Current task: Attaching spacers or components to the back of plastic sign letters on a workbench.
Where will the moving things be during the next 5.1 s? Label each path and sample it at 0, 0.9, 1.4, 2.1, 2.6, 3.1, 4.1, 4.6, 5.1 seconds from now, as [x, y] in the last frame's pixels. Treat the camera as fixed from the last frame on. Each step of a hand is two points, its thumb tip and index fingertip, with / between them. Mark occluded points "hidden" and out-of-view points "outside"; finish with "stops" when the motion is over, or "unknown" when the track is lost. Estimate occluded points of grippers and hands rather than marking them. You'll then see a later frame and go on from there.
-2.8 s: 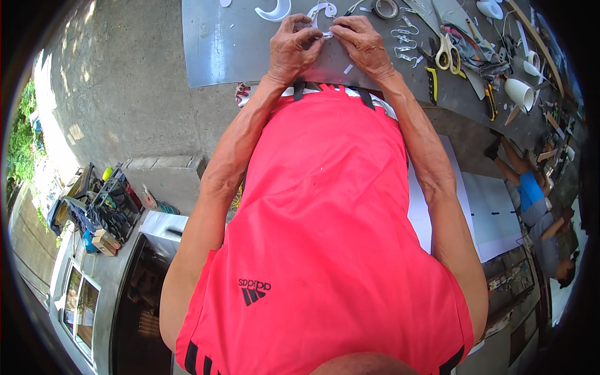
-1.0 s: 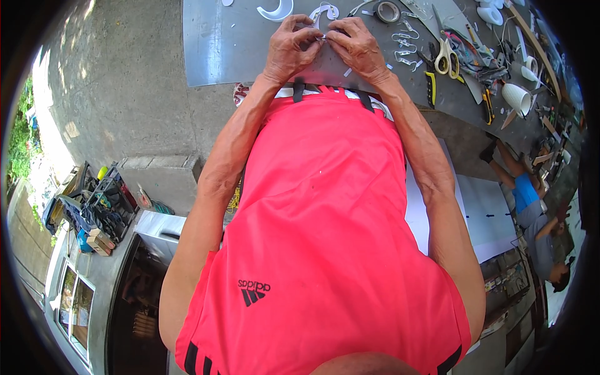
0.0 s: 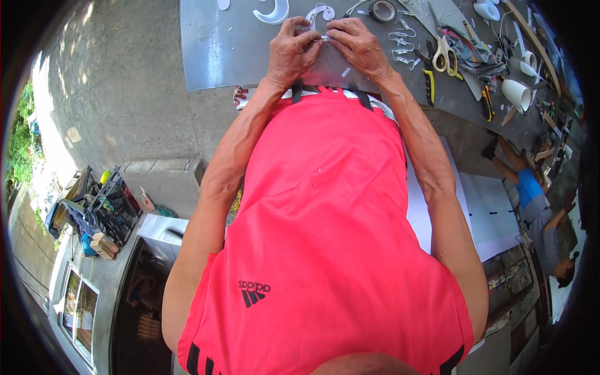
right hand: [334, 41]/[330, 34] [332, 41]/[329, 33] [336, 43]/[330, 35] [335, 43]/[329, 34] [333, 41]/[329, 32] [334, 39]/[331, 32] [336, 38]/[332, 31] [336, 37]/[332, 29] [343, 32]/[341, 24]

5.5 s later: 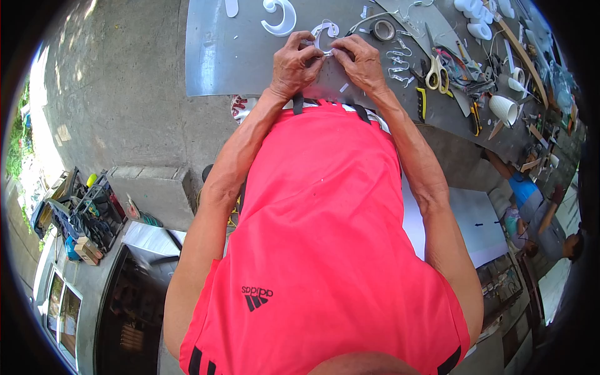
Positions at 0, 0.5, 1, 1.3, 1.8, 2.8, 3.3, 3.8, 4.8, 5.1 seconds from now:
left hand: [323, 59]/[321, 55] [326, 59]/[325, 54] [323, 59]/[323, 54] [324, 59]/[324, 53] [321, 60]/[320, 46] [312, 57]/[313, 43] [301, 44]/[298, 36] [316, 39]/[311, 28] [318, 41]/[318, 35] [318, 42]/[320, 36]
right hand: [335, 51]/[333, 45] [336, 57]/[333, 48] [334, 56]/[331, 49] [334, 57]/[331, 49] [330, 56]/[333, 52] [330, 51]/[335, 46] [338, 53]/[338, 42] [335, 52]/[338, 50] [339, 27]/[338, 22] [341, 33]/[342, 28]

